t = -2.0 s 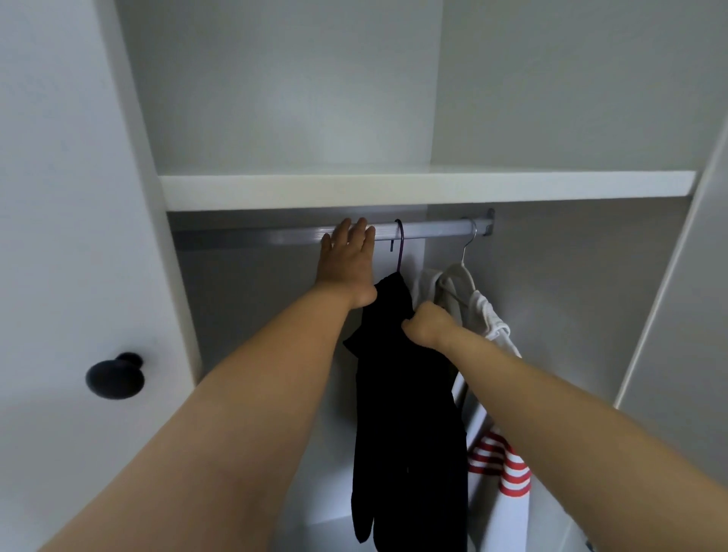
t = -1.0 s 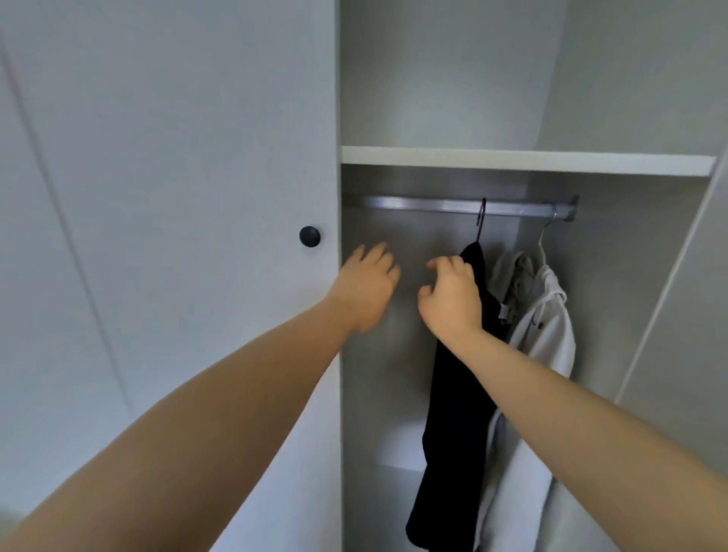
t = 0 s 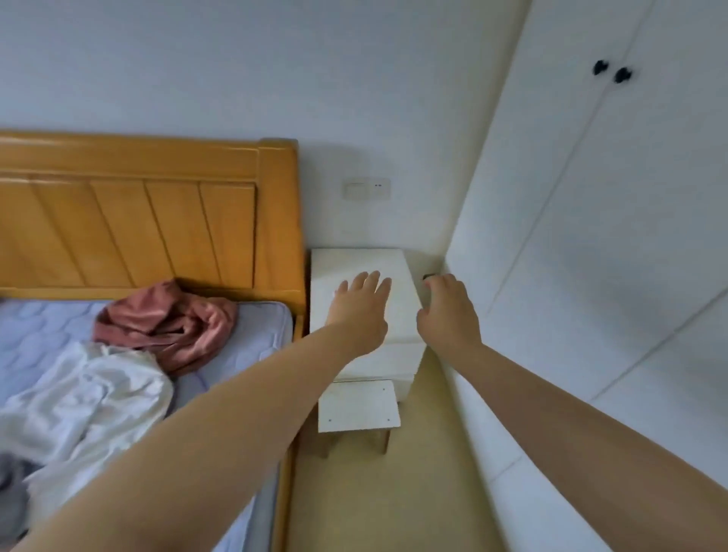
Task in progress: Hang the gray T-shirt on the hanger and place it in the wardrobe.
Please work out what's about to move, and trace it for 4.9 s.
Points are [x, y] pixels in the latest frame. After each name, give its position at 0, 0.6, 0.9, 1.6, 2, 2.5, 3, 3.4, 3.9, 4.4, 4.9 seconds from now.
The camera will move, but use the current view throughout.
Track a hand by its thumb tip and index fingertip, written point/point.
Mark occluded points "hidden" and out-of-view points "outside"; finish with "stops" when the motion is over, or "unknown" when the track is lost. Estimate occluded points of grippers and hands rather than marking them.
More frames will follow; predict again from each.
left hand: [380, 312]/[387, 270] [99, 418]/[51, 370] outside unknown
right hand: [432, 307]/[428, 280] [145, 386]/[139, 360] outside unknown

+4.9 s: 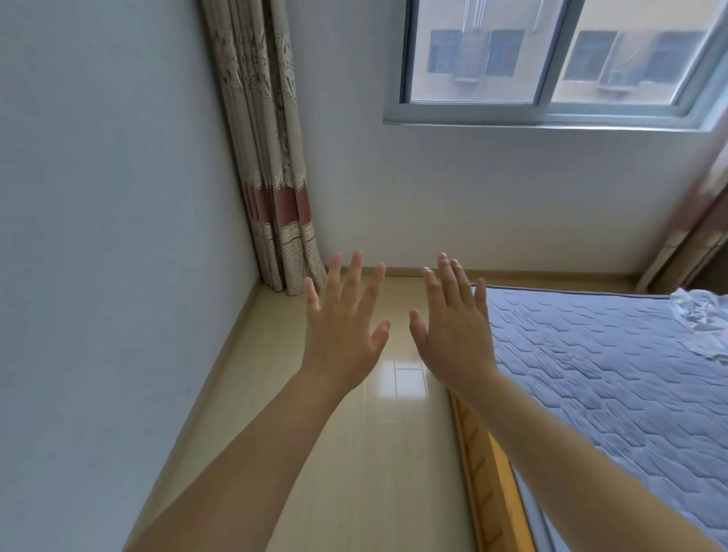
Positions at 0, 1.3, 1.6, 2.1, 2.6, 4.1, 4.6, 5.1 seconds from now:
left hand: [386, 320]/[376, 268] [459, 140]/[463, 121] [502, 129]/[510, 112] [586, 143]/[602, 129] [689, 161]/[710, 150] outside outside outside
right hand: [414, 310]/[429, 273] [469, 141]/[480, 135] [510, 131]/[523, 129] [595, 145]/[611, 145] [700, 172]/[718, 171] outside outside outside

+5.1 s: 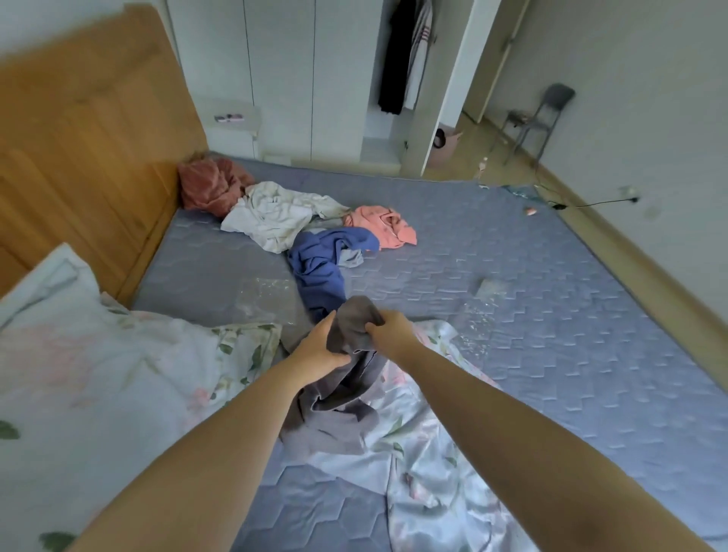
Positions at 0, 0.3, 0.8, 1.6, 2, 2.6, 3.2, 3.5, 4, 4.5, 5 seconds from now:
gray printed T-shirt: [339, 381] [339, 365] [361, 333] [468, 386] [663, 548] outside outside outside outside outside outside
left hand: [347, 357]/[340, 312] [374, 337]/[353, 276] [372, 276]/[366, 266] [517, 367]/[518, 354] outside outside outside outside outside outside outside
right hand: [371, 326]/[368, 327] [372, 279]/[372, 282] [400, 206]/[422, 220] [529, 333]/[530, 337] outside outside outside outside outside outside outside

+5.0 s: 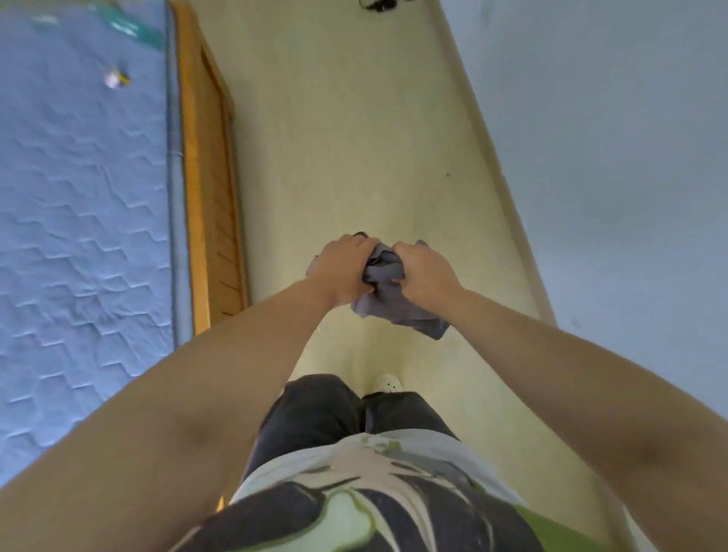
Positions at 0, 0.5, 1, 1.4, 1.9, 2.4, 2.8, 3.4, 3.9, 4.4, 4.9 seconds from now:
gray printed T-shirt: [387, 287] [277, 87] outside outside outside outside outside outside outside outside outside
left hand: [368, 284]/[378, 255] [264, 81]/[256, 75] outside outside outside outside outside outside outside outside outside
right hand: [393, 274]/[396, 264] [293, 68]/[286, 62] outside outside outside outside outside outside outside outside outside

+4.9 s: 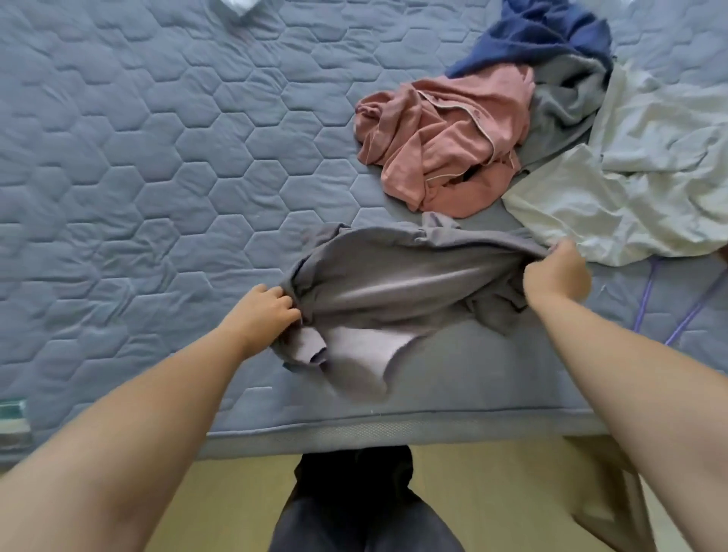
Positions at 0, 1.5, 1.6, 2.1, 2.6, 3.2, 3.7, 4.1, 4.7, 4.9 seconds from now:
gray printed T-shirt: [398, 285] [392, 311] [397, 308] [434, 259] hidden hidden hidden hidden [678, 395] [459, 245]
left hand: [279, 321]/[287, 324] [375, 309]/[381, 288] [382, 295]/[388, 278] [483, 62]/[532, 44] unknown
right hand: [547, 269]/[550, 257] [443, 289]/[440, 289] [454, 277]/[451, 281] outside unknown

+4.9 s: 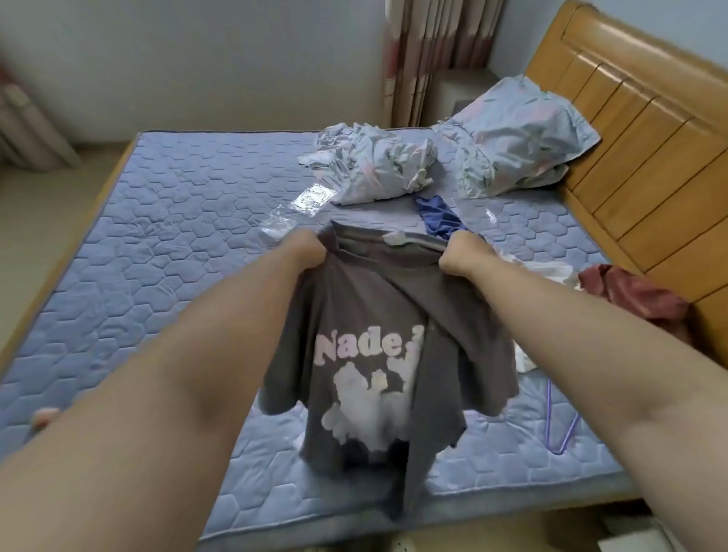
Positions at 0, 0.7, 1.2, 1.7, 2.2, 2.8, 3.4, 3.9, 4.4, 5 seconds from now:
gray printed T-shirt: [387, 359] [362, 365] [362, 366] [369, 376] [368, 381] [363, 388] [360, 388] [365, 393] [372, 393] [372, 395]
left hand: [321, 246]/[313, 244] [346, 402]/[347, 384] [348, 458]/[353, 456] [312, 482]/[287, 474] [316, 456]/[319, 457] [313, 482]/[305, 479] [337, 515]/[345, 491] [381, 509]/[376, 483] [368, 512]/[369, 512] [292, 513]/[289, 494]
right hand: [450, 257]/[450, 252] [387, 410]/[399, 400] [411, 454]/[405, 452] [459, 484]/[459, 491] [395, 448]/[392, 451] [381, 467]/[376, 469] [428, 512]/[431, 488] [469, 488]/[474, 491] [498, 513]/[493, 509] [388, 528]/[378, 506]

